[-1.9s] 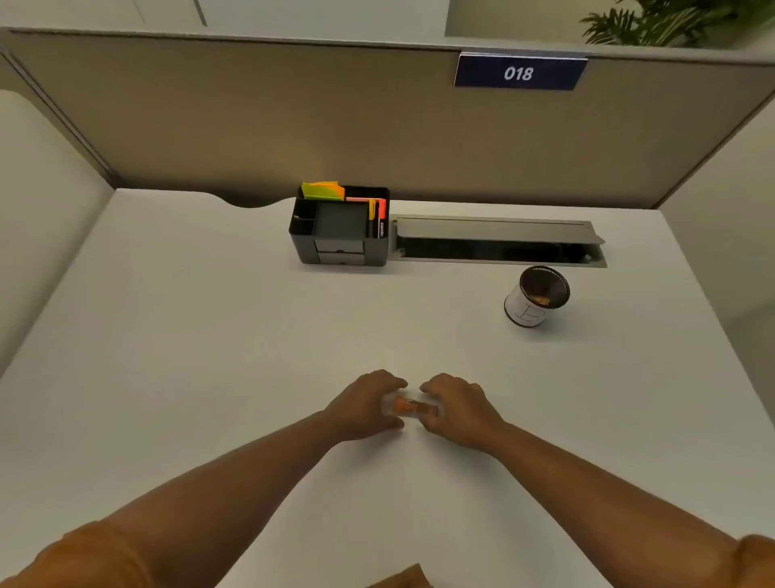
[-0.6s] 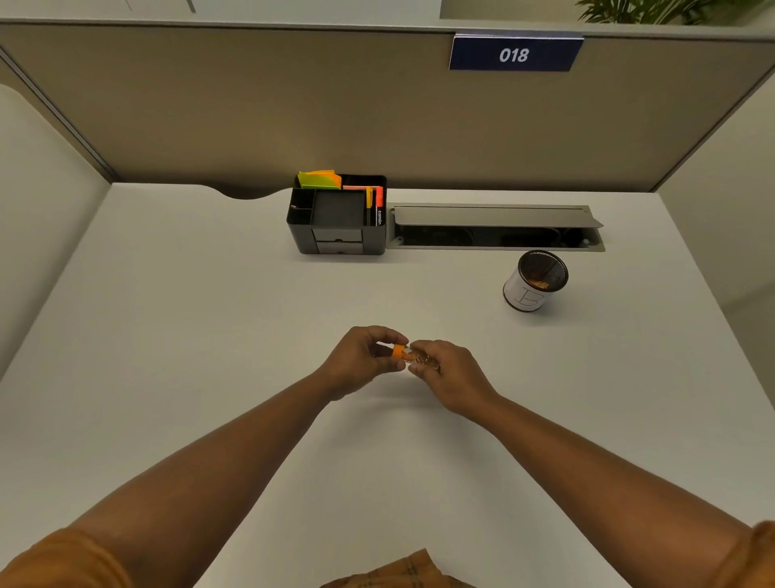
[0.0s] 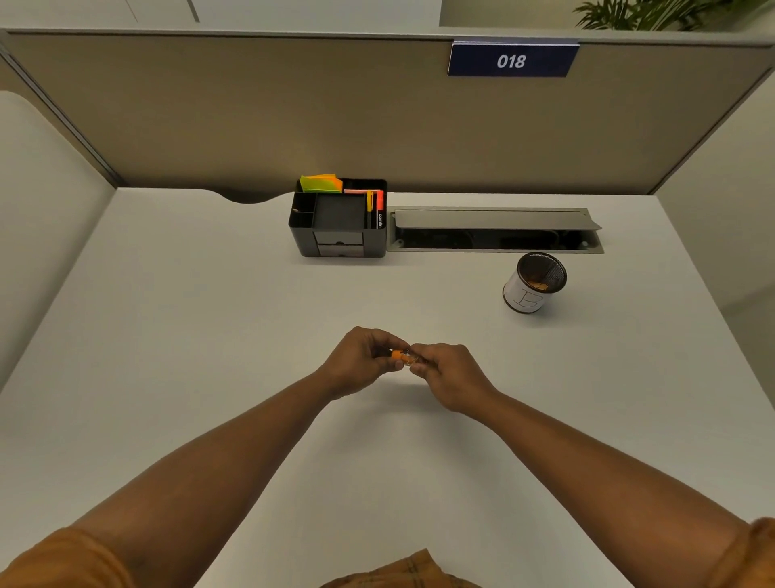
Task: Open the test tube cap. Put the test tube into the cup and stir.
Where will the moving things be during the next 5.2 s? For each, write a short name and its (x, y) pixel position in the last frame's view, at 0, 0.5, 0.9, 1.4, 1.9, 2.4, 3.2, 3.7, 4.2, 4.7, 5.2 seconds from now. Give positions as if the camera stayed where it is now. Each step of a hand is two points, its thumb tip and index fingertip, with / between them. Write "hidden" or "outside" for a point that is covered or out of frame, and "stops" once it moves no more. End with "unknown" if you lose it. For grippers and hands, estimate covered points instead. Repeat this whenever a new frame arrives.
clear test tube: (414, 359) (417, 358) (433, 352) (473, 317) (475, 316) (474, 317) (547, 271) (546, 278) (550, 276) (545, 273) (545, 271)
orange test tube cap: (396, 355) (395, 353) (391, 359) (393, 367) (393, 373) (393, 378) hidden hidden hidden hidden hidden
left hand: (399, 365)/(407, 350) (398, 365)/(401, 346) (392, 369)/(395, 353) (395, 374)/(398, 367) (394, 379)/(396, 366) (399, 394)/(397, 367) (451, 368)/(449, 317) stops
right hand: (414, 365)/(406, 359) (417, 366)/(412, 355) (429, 360)/(428, 343) (469, 325)/(470, 308) (473, 322)/(475, 304) (470, 324)/(473, 306) (544, 279)/(553, 268) (551, 280)/(558, 270) (553, 282)/(558, 264) (543, 276)/(554, 258) (538, 275)/(558, 251)

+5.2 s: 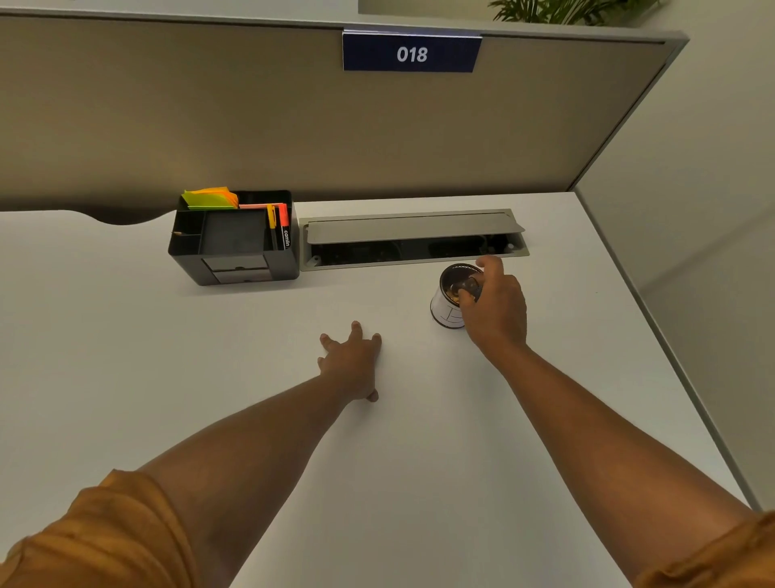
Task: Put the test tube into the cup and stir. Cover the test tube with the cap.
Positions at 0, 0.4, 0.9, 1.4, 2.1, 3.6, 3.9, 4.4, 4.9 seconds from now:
clear test tube: (466, 286) (468, 284) (468, 280) (474, 279) (472, 294) (475, 283) (440, 306) (367, 372) (333, 401)
orange test tube cap: hidden hidden hidden hidden (317, 424) hidden hidden (308, 413) (304, 401)
left hand: (375, 400)/(375, 339) (374, 400)/(375, 339) (374, 399)/(375, 338) (372, 398)/(375, 338) (374, 395)/(363, 351) (348, 425)/(348, 380) (335, 461)/(335, 388) (306, 430)/(305, 413) (304, 424)/(304, 400)
right hand: (460, 291)/(478, 264) (463, 288)/(471, 283) (470, 281)/(473, 268) (472, 276)/(475, 268) (485, 296)/(503, 286) (483, 280)/(485, 278) (449, 300)/(459, 289) (378, 370)/(381, 355) (351, 399)/(351, 387)

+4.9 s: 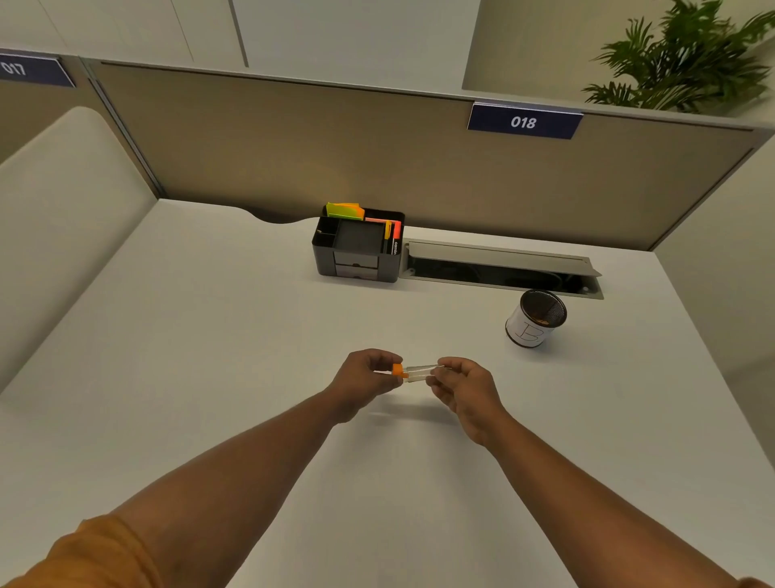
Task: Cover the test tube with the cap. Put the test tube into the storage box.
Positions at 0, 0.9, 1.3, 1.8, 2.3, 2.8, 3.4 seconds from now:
clear test tube: (423, 372) (421, 381) (415, 385) (409, 383) (410, 383) (415, 383) (405, 313)
orange test tube cap: (397, 370) (397, 378) (389, 383) (386, 379) (391, 380) (394, 378) (385, 311)
left hand: (399, 383)/(401, 366) (393, 369)/(398, 377) (389, 359)/(392, 391) (382, 358)/(378, 396) (379, 366)/(375, 391) (389, 358)/(388, 396) (356, 367)/(364, 359)
right hand: (438, 373)/(439, 365) (427, 396)/(423, 377) (425, 399)/(419, 379) (418, 397)/(414, 378) (418, 394)/(415, 378) (419, 395)/(416, 380) (409, 319)/(407, 306)

